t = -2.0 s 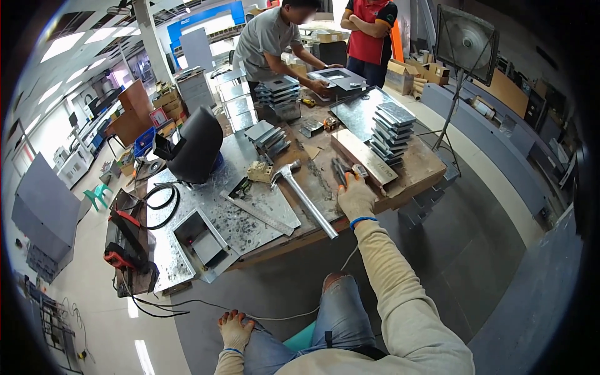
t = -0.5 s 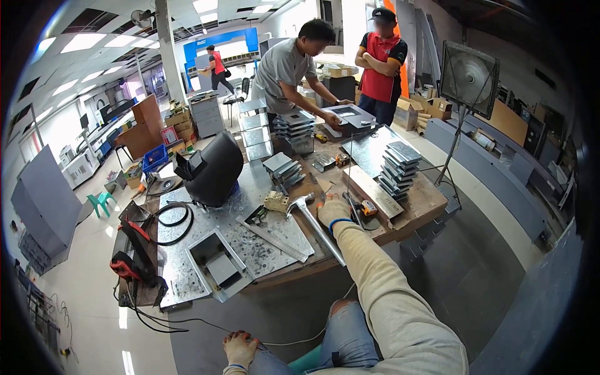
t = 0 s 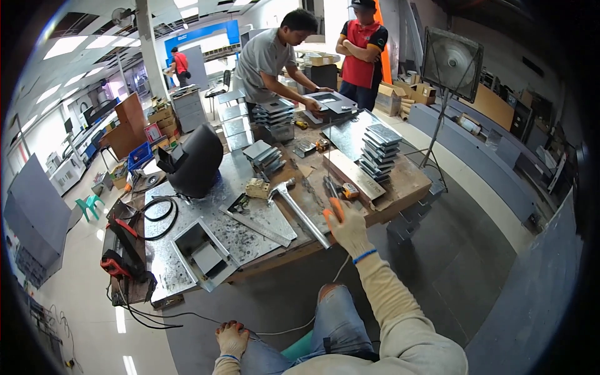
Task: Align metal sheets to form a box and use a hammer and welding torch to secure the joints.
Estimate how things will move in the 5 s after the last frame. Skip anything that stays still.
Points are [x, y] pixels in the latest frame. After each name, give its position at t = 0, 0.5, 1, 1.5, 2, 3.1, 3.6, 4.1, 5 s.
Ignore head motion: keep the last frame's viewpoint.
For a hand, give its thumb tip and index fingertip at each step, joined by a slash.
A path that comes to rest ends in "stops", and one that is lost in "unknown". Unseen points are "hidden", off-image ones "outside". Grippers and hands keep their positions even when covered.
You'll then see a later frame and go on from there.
small flanged metal plate: [383, 134] [383, 134] [389, 134] [418, 198] [354, 261] [249, 242] [236, 252] [238, 252] [245, 251]
left hand: [247, 332]/[241, 328] [219, 323]/[218, 325] outside [192, 303]/[180, 283] [200, 283]/[198, 274] [219, 228]/[223, 241] [235, 243]/[231, 254] [236, 249]/[232, 255] [233, 249]/[233, 254]
right hand: [329, 213]/[334, 201] [388, 200]/[400, 183] [393, 137]/[405, 128] [424, 203]/[408, 193] [359, 270]/[346, 264] [246, 251]/[250, 241] [230, 260]/[238, 257] [235, 262]/[239, 255] [257, 262]/[260, 252]

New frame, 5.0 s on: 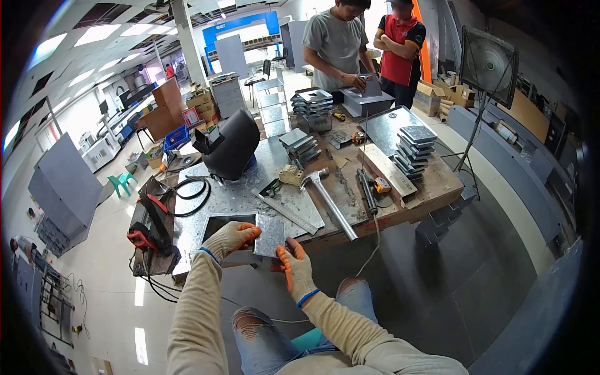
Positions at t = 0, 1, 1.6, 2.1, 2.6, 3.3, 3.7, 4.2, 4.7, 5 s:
open sheet metal box: [230, 238] [229, 235] [229, 240] [229, 241] [228, 240] [229, 237] [231, 218] [248, 214] stops
small flanged metal plate: [270, 235] [280, 236] [278, 239] [270, 237] [264, 239] [255, 232] [236, 203] [235, 202] stops
left hand: [259, 232]/[258, 237] [256, 234]/[253, 237] [248, 225]/[248, 230] [253, 221]/[253, 228] [257, 232]/[255, 234] [250, 229]/[249, 226] [231, 213]/[232, 212] [248, 211]/[248, 212] [229, 209]/[232, 211] [226, 211]/[231, 211]
right hand: [281, 247]/[285, 238] [291, 247]/[293, 237] [290, 250]/[292, 240] [282, 247]/[284, 238] [270, 251]/[274, 240] [256, 258]/[256, 248] [254, 251]/[256, 238] [267, 221]/[271, 201] [263, 209]/[263, 194] [250, 216]/[252, 197]

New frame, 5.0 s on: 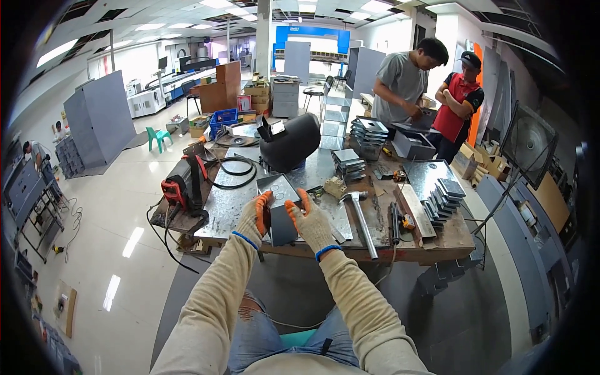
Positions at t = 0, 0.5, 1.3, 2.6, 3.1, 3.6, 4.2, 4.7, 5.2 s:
steel claw hammer: [362, 221] [362, 221] [362, 221] [327, 174] [303, 183] [321, 219] [329, 323] [325, 320] [327, 319]
open sheet metal box: [279, 209] [274, 211] [275, 209] [275, 209] [275, 209] [274, 210] [263, 201] [261, 207] [260, 209]
small flanged metal plate: [277, 191] [273, 192] [274, 191] [274, 191] [273, 191] [273, 192] [275, 215] [271, 223] [270, 223]
left hand: [270, 197]/[273, 199] [262, 198]/[267, 198] [263, 192]/[270, 192] [267, 191]/[272, 190] [270, 191]/[273, 191] [272, 196]/[275, 196] [276, 206]/[272, 202] [270, 218]/[265, 211] [271, 219]/[266, 208]
right hand: [292, 208]/[298, 193] [288, 211]/[294, 195] [286, 210]/[293, 199] [331, 193]/[331, 174] [314, 202]/[312, 182] [328, 256]/[332, 228] [328, 338]/[329, 328] [324, 335]/[324, 326] [325, 334]/[326, 324]

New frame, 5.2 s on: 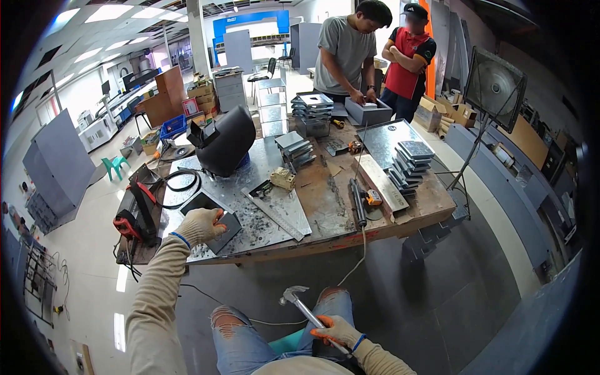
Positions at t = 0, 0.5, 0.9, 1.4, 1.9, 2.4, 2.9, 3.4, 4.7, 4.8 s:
steel claw hammer: [312, 317] [312, 317] [315, 317] [315, 316] [316, 317] [302, 299] [288, 286] [255, 258] [254, 273] [252, 266]
open sheet metal box: [210, 221] [211, 221] [212, 220] [213, 219] [214, 199] [222, 211] [225, 220] stops
small flanged metal plate: [224, 233] [225, 233] [225, 232] [225, 230] [226, 221] hidden hidden hidden hidden hidden
left hand: [223, 229]/[216, 218] [223, 229]/[217, 215] [218, 226]/[213, 212] [195, 211]/[198, 234] [205, 207]/[193, 209] [220, 231]/[198, 222] [217, 205]/[207, 193] [219, 203]/[216, 197] [222, 215]/[217, 209] [221, 214]/[215, 209]
right hand: [314, 334]/[313, 322] [313, 333]/[314, 323] [315, 334]/[315, 322] [316, 332]/[315, 320] [317, 333]/[316, 320] [303, 320]/[303, 305] [287, 309]/[288, 290] [260, 283]/[258, 254] [262, 292]/[256, 267] [262, 291]/[258, 265]

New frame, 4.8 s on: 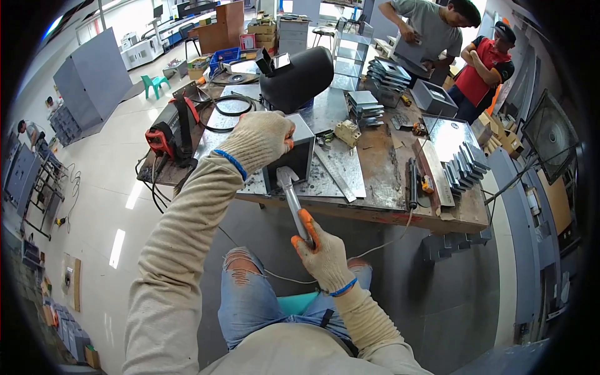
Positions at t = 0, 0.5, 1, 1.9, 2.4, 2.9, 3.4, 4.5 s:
steel claw hammer: [299, 215] [315, 209] [335, 273] [331, 278] [337, 269] [343, 168] [330, 165] [284, 218]
open sheet metal box: [288, 154] [288, 154] [278, 137] [266, 145] [272, 157] [278, 153] [277, 155] [277, 162]
left hand: [285, 149]/[278, 142] [280, 150]/[273, 142] [329, 156]/[329, 138] [267, 158]/[276, 123] [291, 161]/[276, 128] [306, 162]/[276, 132] [305, 161]/[276, 133] [298, 162]/[281, 126]
right hand: [299, 244]/[305, 215] [311, 233]/[320, 207] [333, 292]/[337, 272] [328, 292]/[330, 275] [336, 289]/[339, 268] [346, 165]/[342, 155] [332, 165]/[330, 154] [294, 251]/[292, 224]

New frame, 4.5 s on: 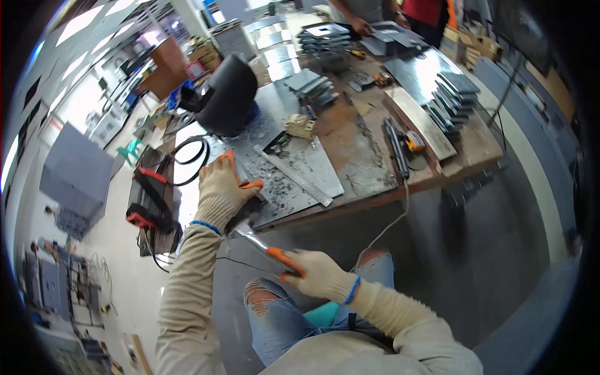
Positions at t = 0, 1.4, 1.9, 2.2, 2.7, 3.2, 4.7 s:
steel claw hammer: [267, 249] [256, 217] [248, 227] [252, 221] [309, 253] [298, 233] [250, 221]
right hand: [290, 277]/[277, 251] [268, 241]/[267, 234] [268, 243]/[265, 235] [270, 240]/[269, 229] [312, 270]/[301, 251] [295, 233]/[290, 223] [262, 239]/[262, 229]

